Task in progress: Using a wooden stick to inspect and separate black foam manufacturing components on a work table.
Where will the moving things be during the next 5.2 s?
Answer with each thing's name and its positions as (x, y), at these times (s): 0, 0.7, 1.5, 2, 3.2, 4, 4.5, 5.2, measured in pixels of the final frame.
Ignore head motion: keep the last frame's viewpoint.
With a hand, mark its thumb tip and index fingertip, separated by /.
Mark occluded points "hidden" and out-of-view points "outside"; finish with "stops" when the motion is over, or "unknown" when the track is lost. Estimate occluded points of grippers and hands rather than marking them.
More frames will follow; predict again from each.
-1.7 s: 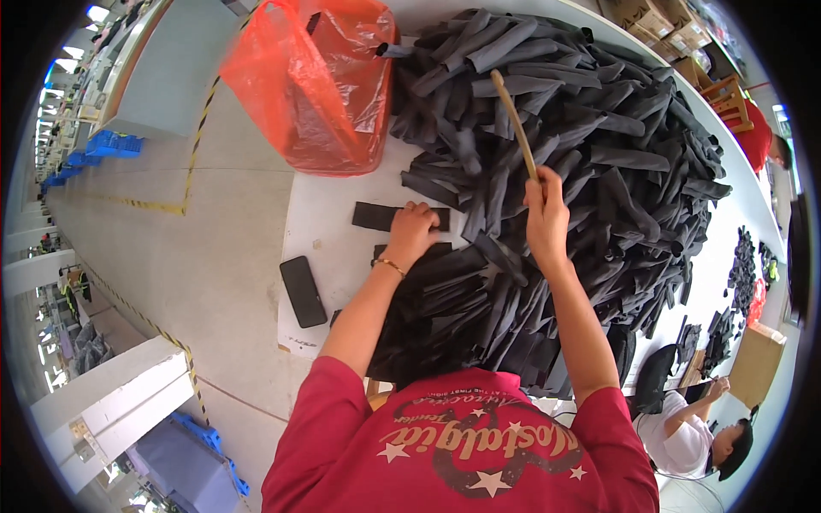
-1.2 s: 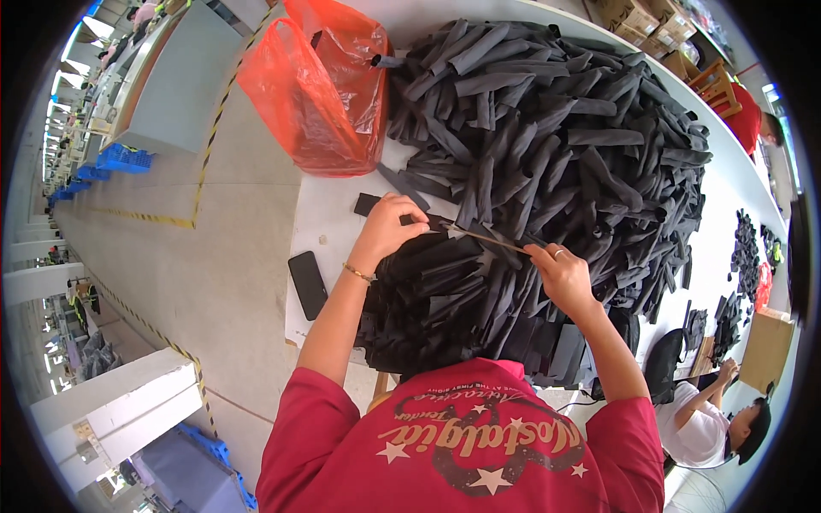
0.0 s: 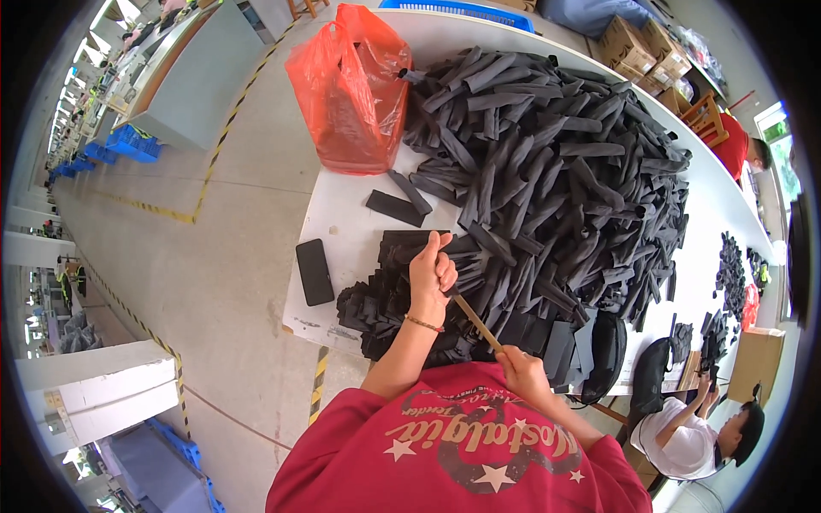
wooden stick: (478, 323) (534, 277) (490, 202) (498, 92) (444, 239) (450, 298) (501, 296) (533, 247)
black fabric sleeve: (444, 278) (482, 242) (485, 233) (454, 184) hidden hidden hidden hidden
black fabric sleeve: (395, 208) (395, 208) (395, 208) (395, 208) (450, 243) (428, 270) (451, 265) (466, 279)
left hand: (428, 232)/(447, 239) (475, 247)/(477, 225) (487, 246)/(486, 235) (446, 225)/(453, 244) (447, 232)/(446, 219) (407, 226)/(421, 236) (408, 223)/(427, 233) (473, 284)/(473, 272)
right hand: (498, 358)/(502, 352) (530, 315)/(533, 316) (495, 238)/(500, 240) (480, 138)/(481, 143) (469, 259)/(467, 244) (464, 320)/(466, 317) (487, 314)/(494, 306) (506, 286)/(507, 286)

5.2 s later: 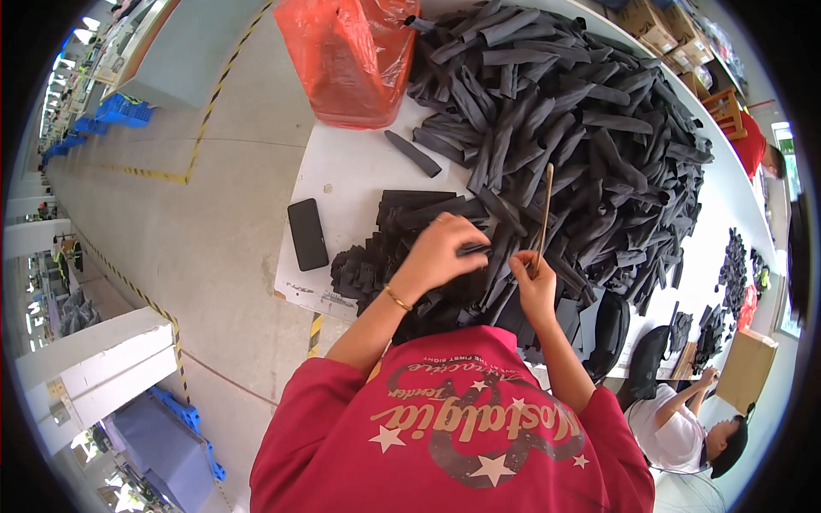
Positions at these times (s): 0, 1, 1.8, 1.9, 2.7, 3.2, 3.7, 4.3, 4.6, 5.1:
wooden stick: (544, 218) (510, 192) (606, 84) (556, 106) (555, 238) (565, 229) (567, 260) (589, 232) (528, 242) (514, 286)
black fabric sleeve: (471, 249) (492, 221) hidden hidden hidden hidden hidden hidden hidden hidden
black fabric sleeve: hidden hidden hidden hidden hidden hidden hidden (522, 282) (492, 271) (432, 235)
left hand: (478, 255)/(479, 241) (461, 233)/(454, 209) (506, 272)/(497, 279) (511, 243)/(499, 242) (497, 251)/(494, 230) (516, 282)/(515, 279) (513, 272)/(511, 255) (537, 304)/(540, 298) (494, 256)/(503, 252) (445, 221)/(453, 219)
right hand: (512, 258)/(513, 258) (497, 247)/(500, 243) (594, 103)/(589, 108) (577, 154)/(570, 160) (580, 275)/(579, 269) (550, 273)/(548, 274) (591, 298)/(586, 289) (557, 284)/(545, 280) (537, 289)/(534, 277) (551, 322)/(549, 308)

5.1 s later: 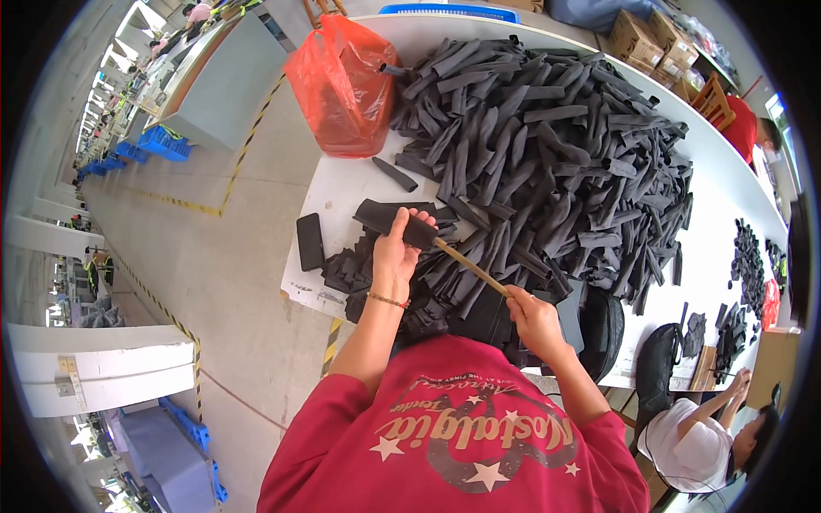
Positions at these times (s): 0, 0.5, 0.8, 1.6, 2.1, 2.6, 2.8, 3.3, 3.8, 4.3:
wooden stick: (471, 267) (434, 248) (439, 248) (485, 307) (526, 184) (520, 194) (545, 157) (522, 102) (524, 240) (527, 253)
black fabric sleeve: (395, 223) (431, 248) (433, 249) (394, 247) (456, 262) (497, 247) (496, 237) hidden hidden hidden
black fabric sleeve: hidden hidden hidden hidden hidden hidden hidden hidden (456, 233) (477, 236)
left hand: (403, 209)/(414, 211) (434, 234)/(444, 227) (431, 239)/(442, 234) (369, 222)/(385, 228) (455, 249)/(458, 262) (495, 249)/(490, 236) (494, 256)/(497, 271) (477, 242)/(469, 240) (470, 233)/(467, 232) (481, 237)/(479, 234)
right hand: (512, 302)/(509, 288) (471, 284)/(467, 265) (464, 293)/(465, 282) (513, 347)/(516, 352) (536, 229)/(542, 230) (507, 247)/(510, 239) (504, 212)/(511, 205) (507, 145)/(521, 138) (564, 266)/(561, 259) (566, 268)/(561, 255)

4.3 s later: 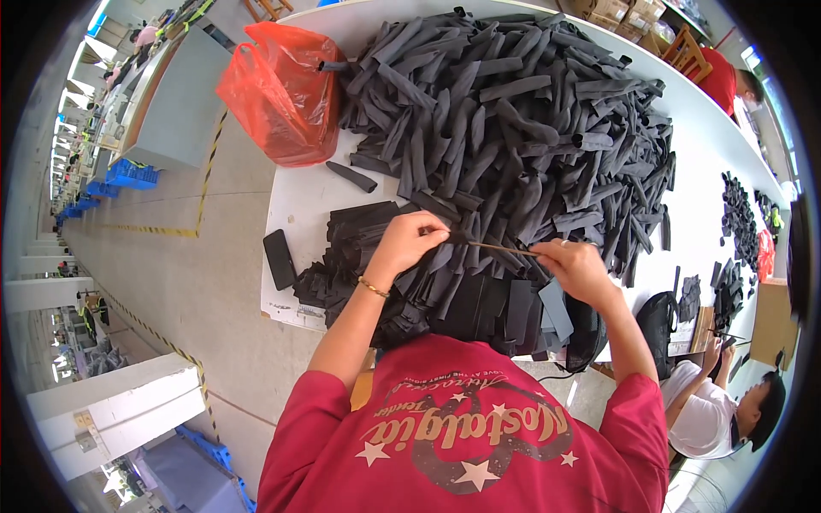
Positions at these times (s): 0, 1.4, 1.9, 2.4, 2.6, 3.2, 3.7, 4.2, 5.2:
wooden stick: (498, 248) (470, 222) (463, 254) (500, 158) (483, 119) (448, 204) (442, 209) (420, 217) (447, 295)
black fabric sleeve: (443, 236) (434, 269) (440, 285) (464, 245) (447, 227) hidden hidden hidden hidden
black fabric sleeve: hidden hidden hidden hidden hidden (381, 214) (377, 207) (427, 221) (389, 258)
left hand: (447, 236)/(445, 233) (377, 227)/(394, 238) (401, 237)/(417, 248) (457, 266)/(466, 281) (443, 269)/(452, 285) (387, 213)/(384, 210) (388, 206)/(389, 202) (425, 226)/(422, 218) (338, 224)/(357, 230)
right hand: (542, 259)/(535, 246) (456, 267)/(457, 265) (456, 291)/(459, 288) (474, 219)/(475, 220) (462, 172)/(462, 174) (492, 217)/(490, 211) (492, 220)/(487, 213) (460, 239)/(451, 224) (478, 329)/(484, 323)

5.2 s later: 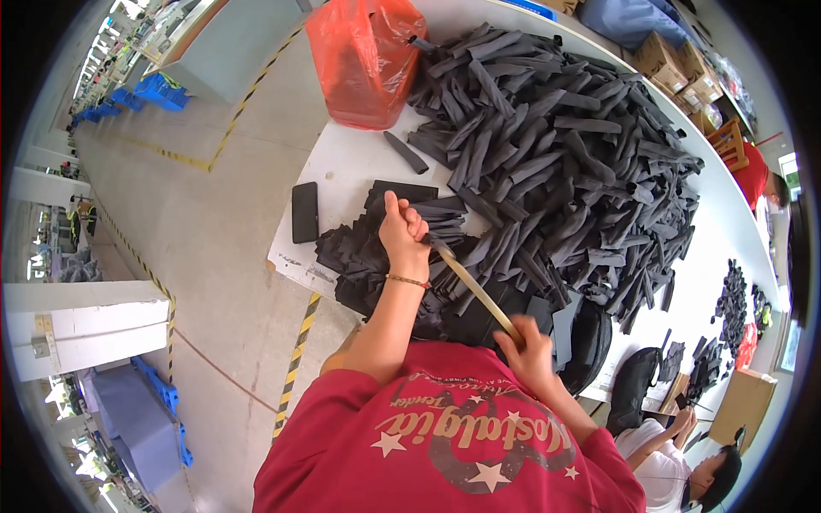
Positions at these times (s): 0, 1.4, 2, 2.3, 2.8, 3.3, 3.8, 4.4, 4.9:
wooden stick: (478, 292) (507, 199) (506, 233) (449, 230) (452, 283) (499, 261) (476, 165) (459, 155) (489, 186)
black fabric sleeve: hidden (437, 200) (476, 217) (452, 230) (424, 244) (442, 235) (477, 232) hidden hidden
left hand: (392, 193)/(408, 205) (449, 201)/(446, 198) (474, 216)/(473, 211) (451, 207)/(448, 200) (418, 203)/(427, 218) (405, 199)/(421, 210) (477, 245)/(479, 264) (454, 209)/(450, 207) (454, 207)/(451, 203)
right hand: (500, 332)/(506, 327) (539, 228)/(538, 223) (531, 250)/(530, 235) (487, 265)/(483, 247) (472, 316)/(477, 315) (483, 297)/(499, 275) (479, 206)/(483, 215) (476, 186)/(479, 186) (521, 220)/(519, 214)

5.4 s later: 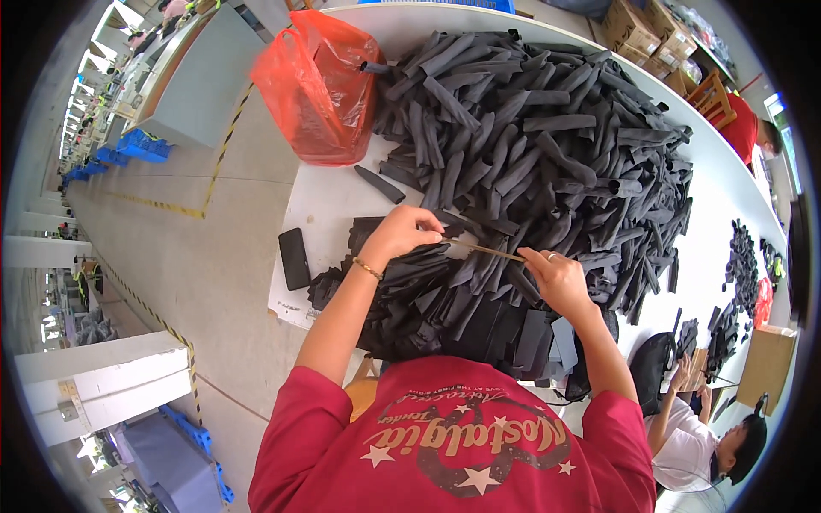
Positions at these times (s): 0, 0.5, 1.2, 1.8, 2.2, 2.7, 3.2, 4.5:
wooden stick: (486, 249) (495, 261) (414, 259) (471, 313) (457, 345) (472, 224) (461, 157) (489, 247)
black fabric sleeve: (421, 236) (422, 245) (417, 266) (441, 281) (405, 292) (436, 280) (446, 248) hidden
left hand: (436, 238)/(436, 232) (424, 244)/(423, 239) (413, 249)/(422, 245) (409, 242)/(432, 240) (359, 233)/(376, 244) (385, 244)/(401, 252) (451, 272)/(454, 292) (442, 234)/(441, 228)
right hand: (532, 267)/(526, 254) (550, 281)/(543, 266) (450, 295)/(448, 286) (494, 344)/(492, 340) (495, 372)/(496, 372) (452, 284)/(454, 277) (451, 216)/(454, 221) (535, 267)/(532, 258)

